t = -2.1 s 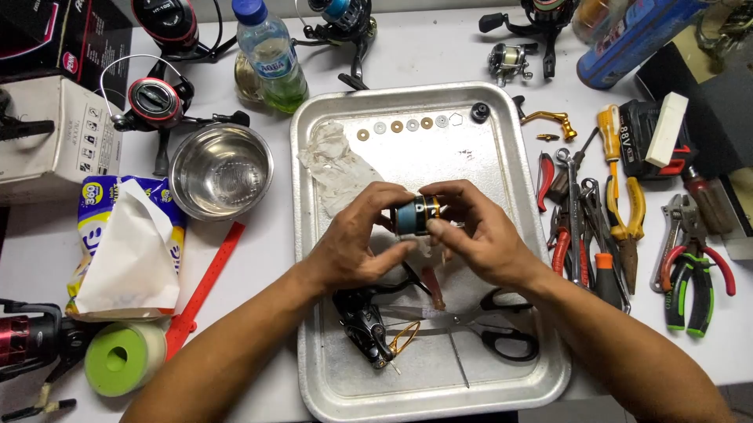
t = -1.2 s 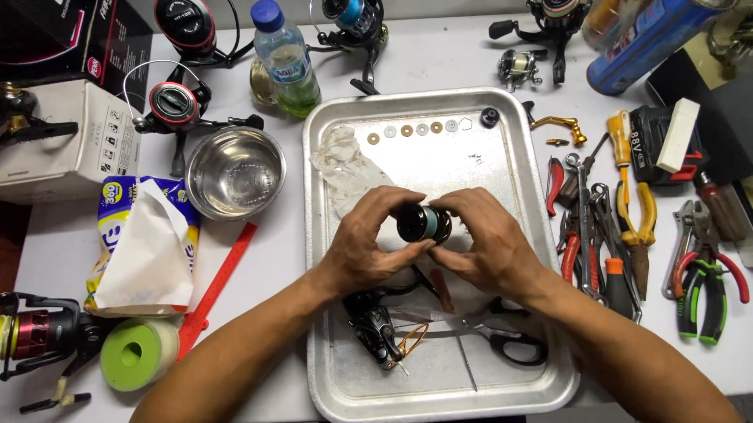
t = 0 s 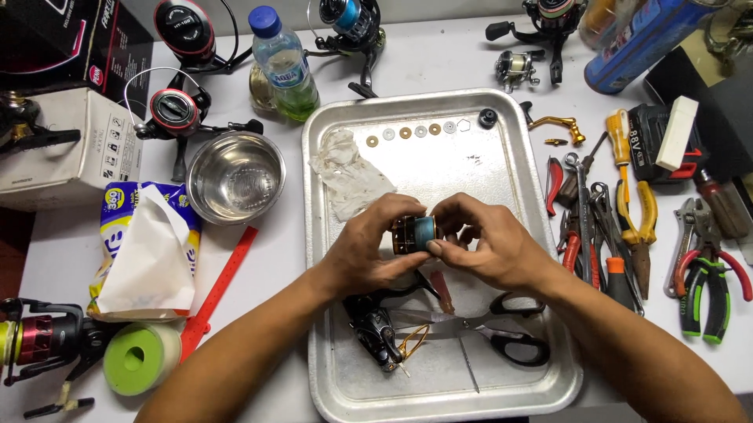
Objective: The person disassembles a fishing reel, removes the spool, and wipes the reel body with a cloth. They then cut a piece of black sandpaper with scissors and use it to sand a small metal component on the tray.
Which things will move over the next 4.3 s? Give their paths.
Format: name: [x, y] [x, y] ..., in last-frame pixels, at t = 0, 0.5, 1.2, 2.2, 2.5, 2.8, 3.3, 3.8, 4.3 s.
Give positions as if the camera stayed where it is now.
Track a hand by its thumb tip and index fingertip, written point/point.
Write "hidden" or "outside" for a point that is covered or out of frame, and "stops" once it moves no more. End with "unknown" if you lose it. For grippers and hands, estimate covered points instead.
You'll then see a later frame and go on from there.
reel spool with blue line: [413, 234] [413, 234] [405, 219] [397, 205] [392, 191] [400, 181] [404, 183] [448, 54] [449, 63]
left hand: [429, 254]/[425, 208] [413, 229]/[418, 214] [401, 219]/[406, 192] [390, 208]/[384, 165] [390, 208]/[372, 156] [376, 185]/[385, 167] [389, 199]/[385, 167] [394, 206]/[369, 151] [397, 206]/[391, 173]
right hand: [432, 245]/[430, 219] [429, 237]/[431, 208] [427, 253]/[419, 218] [402, 223]/[402, 174] [395, 207]/[393, 172] [400, 203]/[395, 154] [403, 206]/[399, 159] [437, 70]/[451, 35] [432, 70]/[459, 32]

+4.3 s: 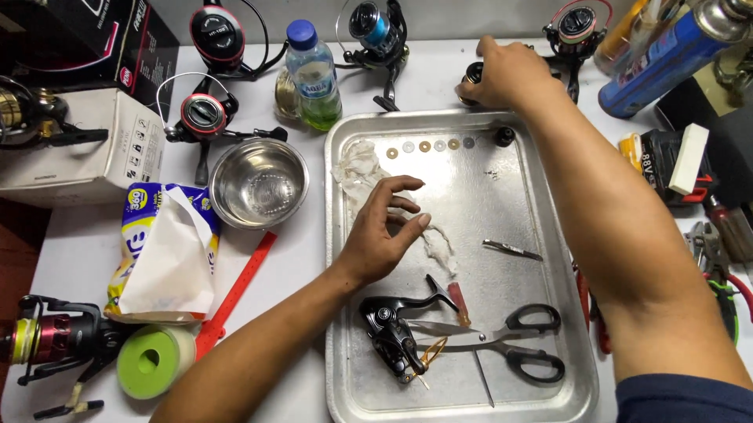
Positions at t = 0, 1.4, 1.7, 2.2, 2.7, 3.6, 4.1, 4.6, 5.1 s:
black reel body with gold bail: [392, 334] [438, 257] [421, 246] [419, 233] [438, 224] [443, 212] [442, 217] [440, 221] [438, 223]
left hand: [427, 219]/[421, 187] [423, 261]/[461, 232] [405, 228]/[444, 216] [414, 221]/[438, 201] [435, 224]/[448, 221] [437, 232]/[415, 193] [427, 221]/[425, 176] [419, 216]/[421, 183] [386, 186]/[421, 173]
right hand: [458, 89]/[485, 53] [467, 283]/[478, 285] [459, 221]/[460, 231] [469, 234]/[465, 201] [504, 214]/[492, 203] [514, 211]/[506, 199] [511, 211]/[501, 196] stops

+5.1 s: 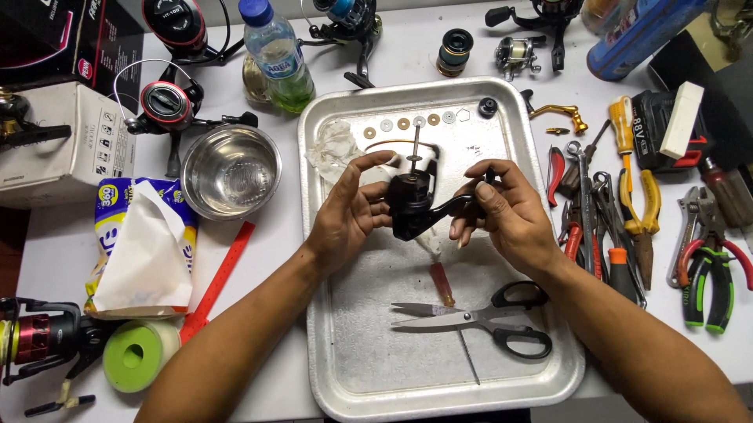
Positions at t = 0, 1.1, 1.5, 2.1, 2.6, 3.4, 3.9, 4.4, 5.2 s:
left hand: [349, 167]/[390, 151] [401, 216]/[394, 156] [388, 185]/[385, 151] [359, 173]/[377, 151] [380, 188]/[383, 150] [406, 220]/[397, 166] [366, 179]/[378, 156] [384, 186]/[392, 166] [394, 195]/[399, 171]

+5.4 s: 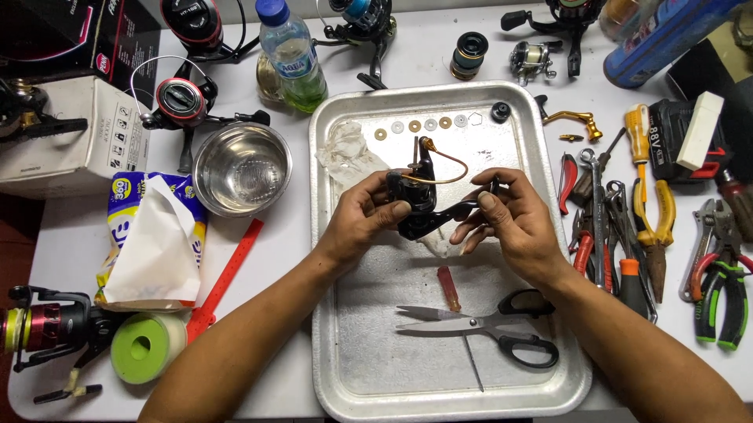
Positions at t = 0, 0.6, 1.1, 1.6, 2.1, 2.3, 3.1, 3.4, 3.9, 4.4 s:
left hand: [408, 203]/[412, 174] [411, 198]/[415, 169] [385, 191]/[391, 158] [396, 184]/[413, 168] [411, 203]/[409, 162] [377, 178]/[387, 155] [415, 215]/[411, 172] [410, 198]/[412, 167] [383, 176]/[405, 164] [389, 183]/[406, 155]

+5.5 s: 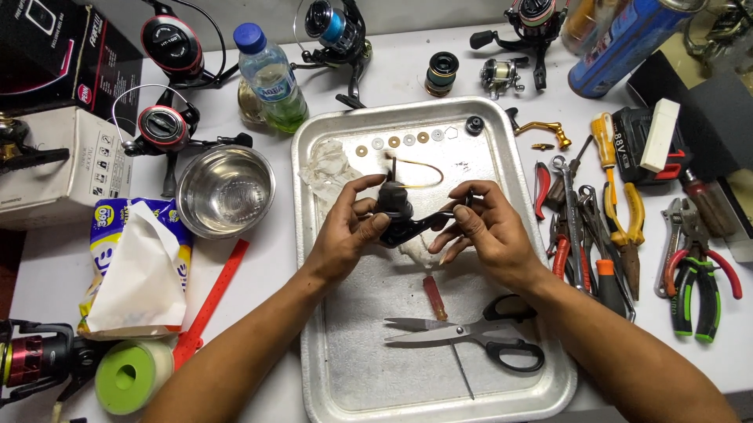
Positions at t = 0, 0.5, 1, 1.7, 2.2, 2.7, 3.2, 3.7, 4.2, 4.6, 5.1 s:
black reel body with gold bail: [395, 213] [395, 213] [391, 215] [397, 215] [395, 216] [393, 216] [394, 219] [394, 215] [394, 216] [394, 217] [400, 230]
left hand: [386, 215]/[384, 176] [388, 221]/[382, 178] [395, 232]/[386, 187] [365, 201]/[374, 169] [360, 200]/[381, 176] [390, 224]/[385, 185] [383, 208]/[392, 187] [353, 193]/[373, 170] [375, 205]/[380, 172] [384, 212]/[392, 193] [378, 213]/[392, 207]

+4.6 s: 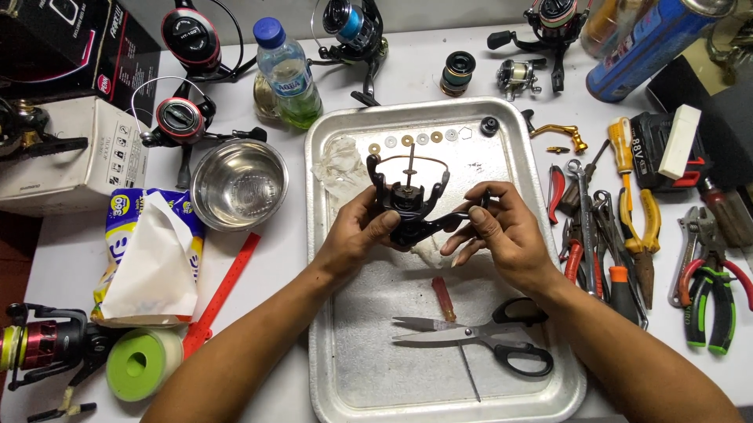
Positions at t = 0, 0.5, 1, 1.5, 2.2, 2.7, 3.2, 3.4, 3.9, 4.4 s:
black reel body with gold bail: [407, 216] [413, 229] [413, 232] [411, 226] [411, 224] [409, 223] [405, 225] [407, 222] stops
left hand: [398, 211]/[406, 192] [392, 211]/[405, 205] [397, 214]/[403, 210] [382, 206]/[392, 176] [375, 199]/[396, 180] [395, 205]/[408, 193] [390, 209]/[395, 177] [370, 186]/[396, 176] [374, 190]/[403, 186] [371, 184]/[403, 186]

